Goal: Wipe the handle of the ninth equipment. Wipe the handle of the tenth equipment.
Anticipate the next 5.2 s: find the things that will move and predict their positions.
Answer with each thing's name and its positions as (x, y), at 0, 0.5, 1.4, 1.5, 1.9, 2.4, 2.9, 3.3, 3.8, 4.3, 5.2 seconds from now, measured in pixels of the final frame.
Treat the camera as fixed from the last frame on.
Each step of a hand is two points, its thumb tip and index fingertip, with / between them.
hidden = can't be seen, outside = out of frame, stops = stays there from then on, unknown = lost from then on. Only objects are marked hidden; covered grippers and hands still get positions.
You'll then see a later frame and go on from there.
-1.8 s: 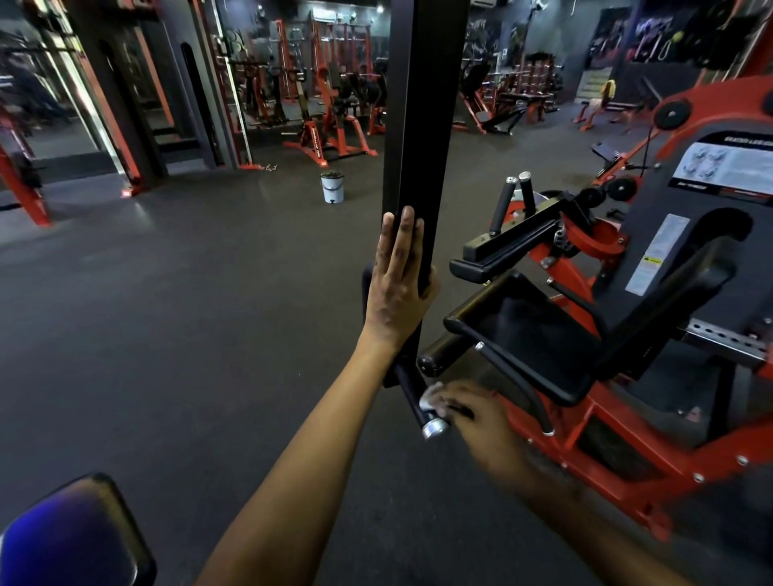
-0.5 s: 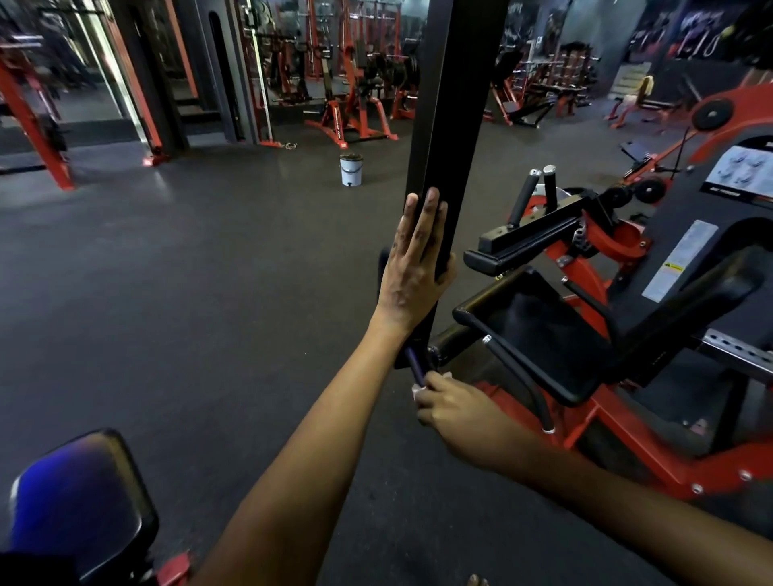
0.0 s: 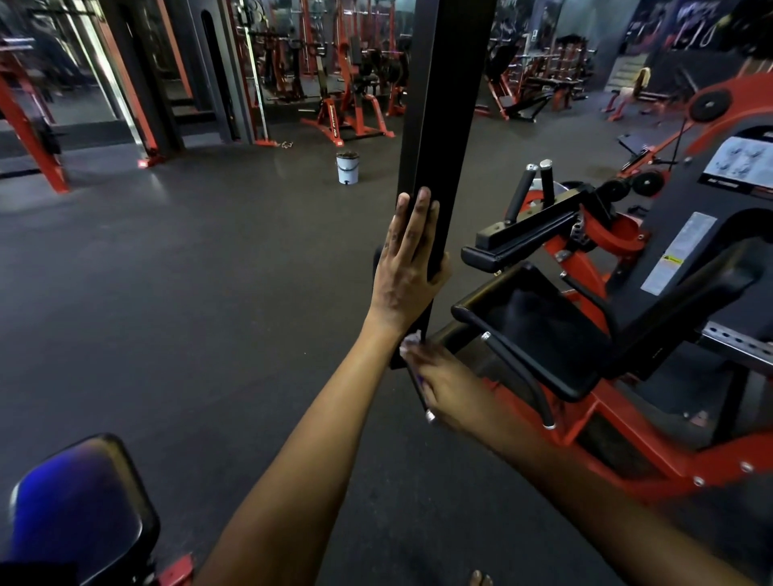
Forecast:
crumpled white wipe: (411, 342) (402, 380) (410, 386) (416, 388) (423, 375) (403, 377) (484, 356) (543, 288) (526, 260) (446, 223) (242, 197)
left hand: (440, 245)/(436, 190) (440, 245)/(431, 194) (437, 247)/(429, 193) (439, 249)/(432, 197) (442, 247)/(435, 196) (440, 249)/(432, 197) (455, 256)/(451, 202) (512, 269)/(502, 245) (504, 259)/(485, 248) (421, 225)/(403, 217) (231, 201)/(210, 202)
right hand: (418, 393)/(402, 359) (435, 385)/(420, 392) (428, 437)/(408, 416) (427, 424)/(404, 397) (439, 394)/(421, 375) (419, 356)/(399, 370) (490, 356)/(483, 356) (541, 287)/(540, 294) (533, 259)/(532, 258) (451, 212)/(446, 212) (243, 187)/(242, 191)

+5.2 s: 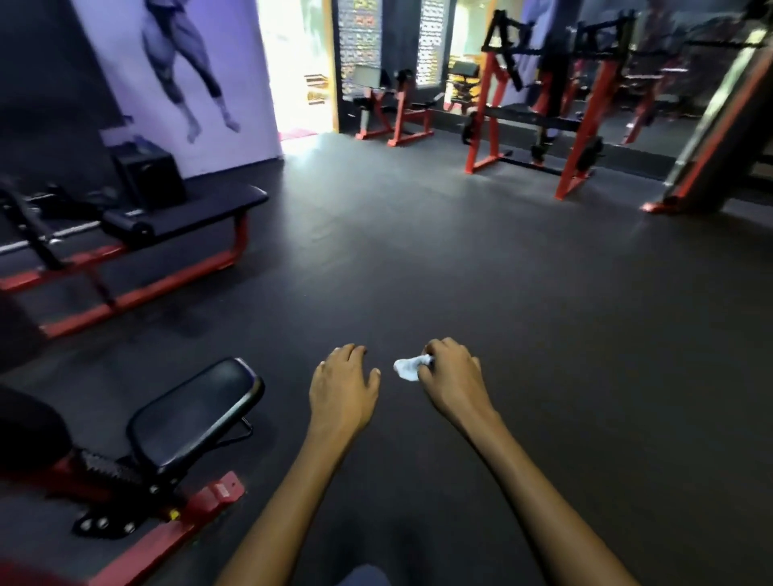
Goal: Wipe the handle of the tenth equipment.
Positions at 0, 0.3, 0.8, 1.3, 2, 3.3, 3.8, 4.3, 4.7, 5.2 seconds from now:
crumpled white wipe: (411, 367) (363, 279) (282, 211) (170, 184) outside outside outside outside outside outside
left hand: (375, 362)/(361, 338) (337, 281)/(324, 270) (265, 209)/(252, 203) (150, 183)/(130, 180) outside outside outside outside outside outside
right hand: (430, 357)/(430, 359) (374, 266)/(375, 270) (290, 203)/(289, 205) (171, 175)/(168, 178) outside outside outside outside outside outside

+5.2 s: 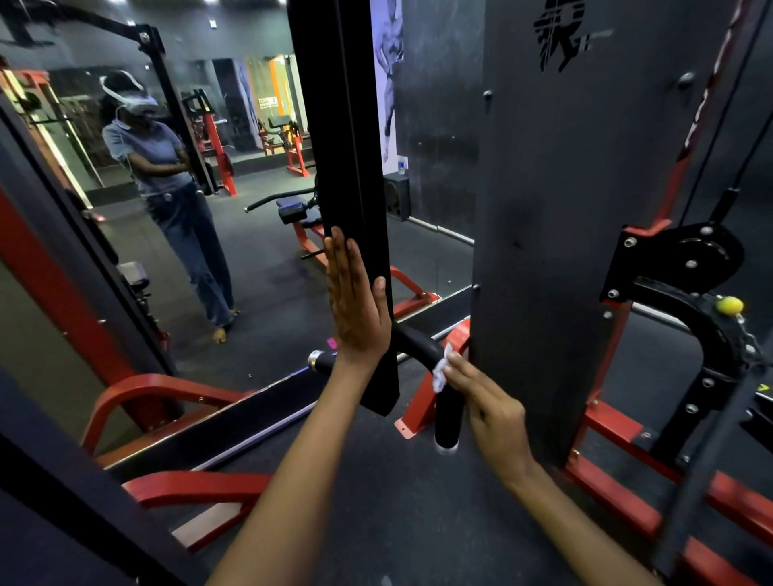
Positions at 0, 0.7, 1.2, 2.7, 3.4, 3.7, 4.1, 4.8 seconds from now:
crumpled white wipe: (442, 369) (417, 324) (456, 369) (402, 322) (463, 411) (464, 387) (437, 346) (464, 439)
left hand: (374, 271)/(341, 235) (375, 279)/(344, 241) (373, 284)/(344, 249) (372, 286)/(345, 251) (372, 287)/(346, 254) (376, 314)/(348, 282) (376, 313)/(350, 282) (377, 313)/(358, 280)
right hand: (464, 386)/(450, 365) (429, 329)/(415, 340) (455, 377)/(430, 382) (415, 345)/(405, 325) (463, 417)/(461, 399) (465, 400)/(459, 390) (451, 368)/(442, 353) (476, 454)/(457, 436)

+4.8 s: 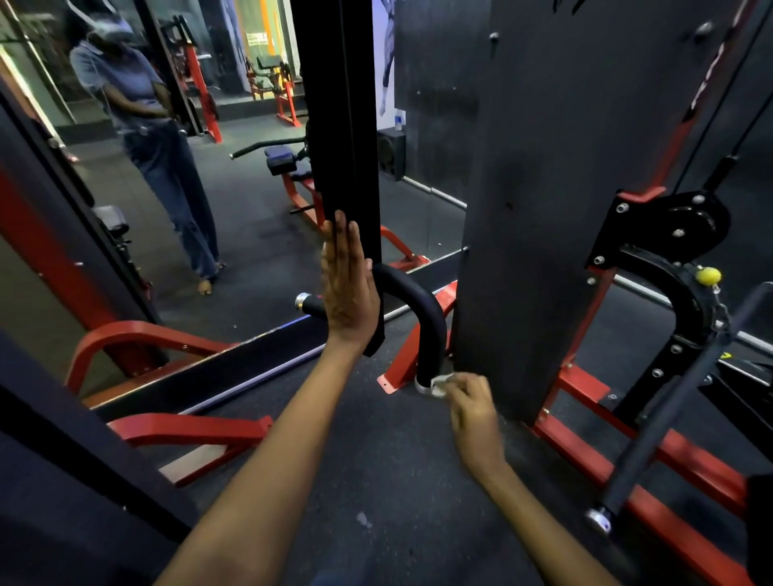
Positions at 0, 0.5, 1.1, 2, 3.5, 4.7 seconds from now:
crumpled white wipe: (441, 385) (476, 332) (418, 266) (414, 283) (448, 376) (447, 345)
left hand: (362, 257)/(342, 218) (366, 246)/(344, 204) (360, 242)/(335, 202) (359, 250)/(337, 209) (361, 263)/(340, 226) (355, 269)/(335, 233)
right hand: (451, 399)/(434, 382) (466, 324)/(457, 313) (411, 280)/(403, 273) (412, 294)/(403, 293) (459, 371)/(454, 354) (448, 328)/(434, 318)

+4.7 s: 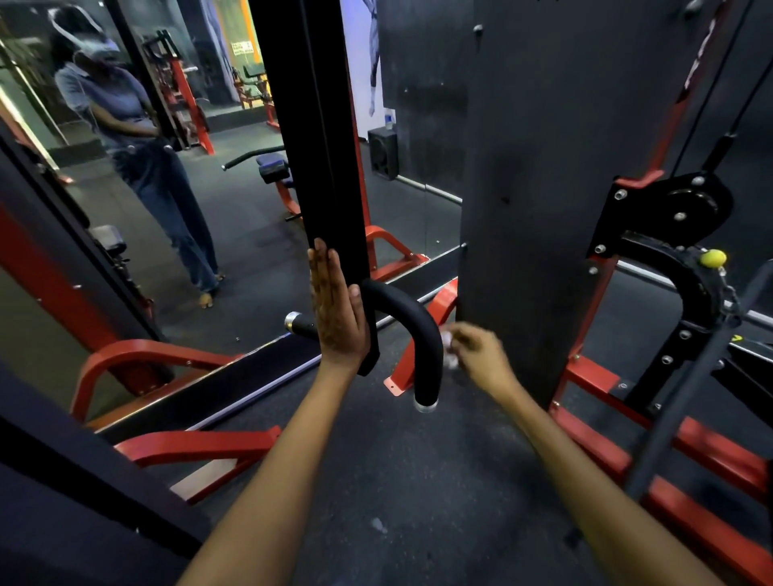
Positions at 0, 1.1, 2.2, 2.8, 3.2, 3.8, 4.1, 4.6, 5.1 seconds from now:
crumpled white wipe: (449, 350) (362, 394) (247, 286) (328, 241) (350, 258) (319, 317) (306, 323) (317, 331) (339, 327)
left hand: (350, 280)/(326, 245) (308, 390)/(295, 365) (217, 289)/(213, 276) (323, 239)/(334, 229) (360, 248)/(383, 236) (306, 243)/(334, 191) (319, 278)/(345, 194) (326, 286)/(349, 204) (321, 271)/(348, 207)
right hand: (450, 333)/(435, 324) (370, 397)/(358, 389) (250, 282)/(250, 282) (333, 239)/(337, 238) (339, 272)/(345, 262) (316, 316)/(320, 320) (303, 323)/(304, 325) (307, 331)/(319, 334) (330, 331)/(332, 330)

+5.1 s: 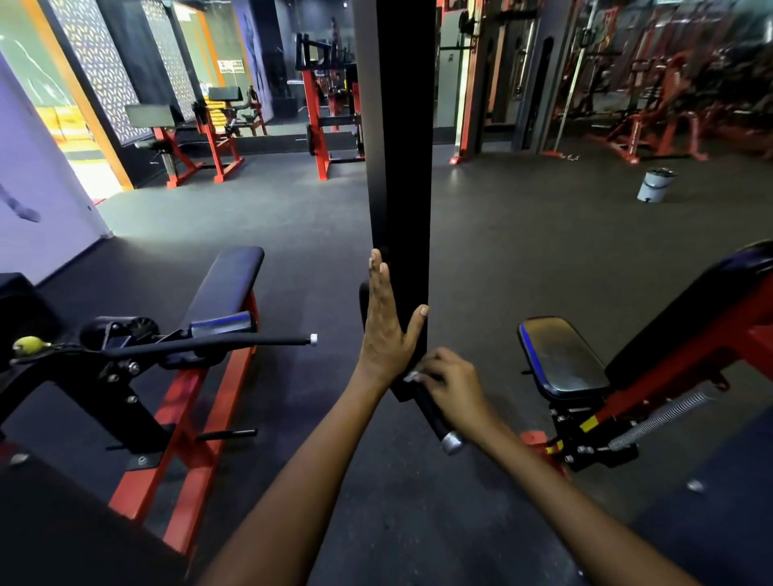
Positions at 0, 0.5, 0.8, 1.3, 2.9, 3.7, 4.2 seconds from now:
crumpled white wipe: (413, 377) (424, 434) (416, 413) (420, 383) (423, 382) stops
left hand: (422, 298)/(379, 256) (417, 301)/(377, 259) (416, 301)/(377, 260) (417, 299)/(378, 261) (423, 304)/(392, 258) (432, 266)/(432, 211) (429, 267)/(438, 211)
right hand: (423, 377)/(420, 377) (431, 441)/(415, 435) (429, 412)/(414, 407) (436, 395)/(424, 394) (434, 383)/(423, 380) (409, 394)/(405, 389) (433, 400)/(439, 409)

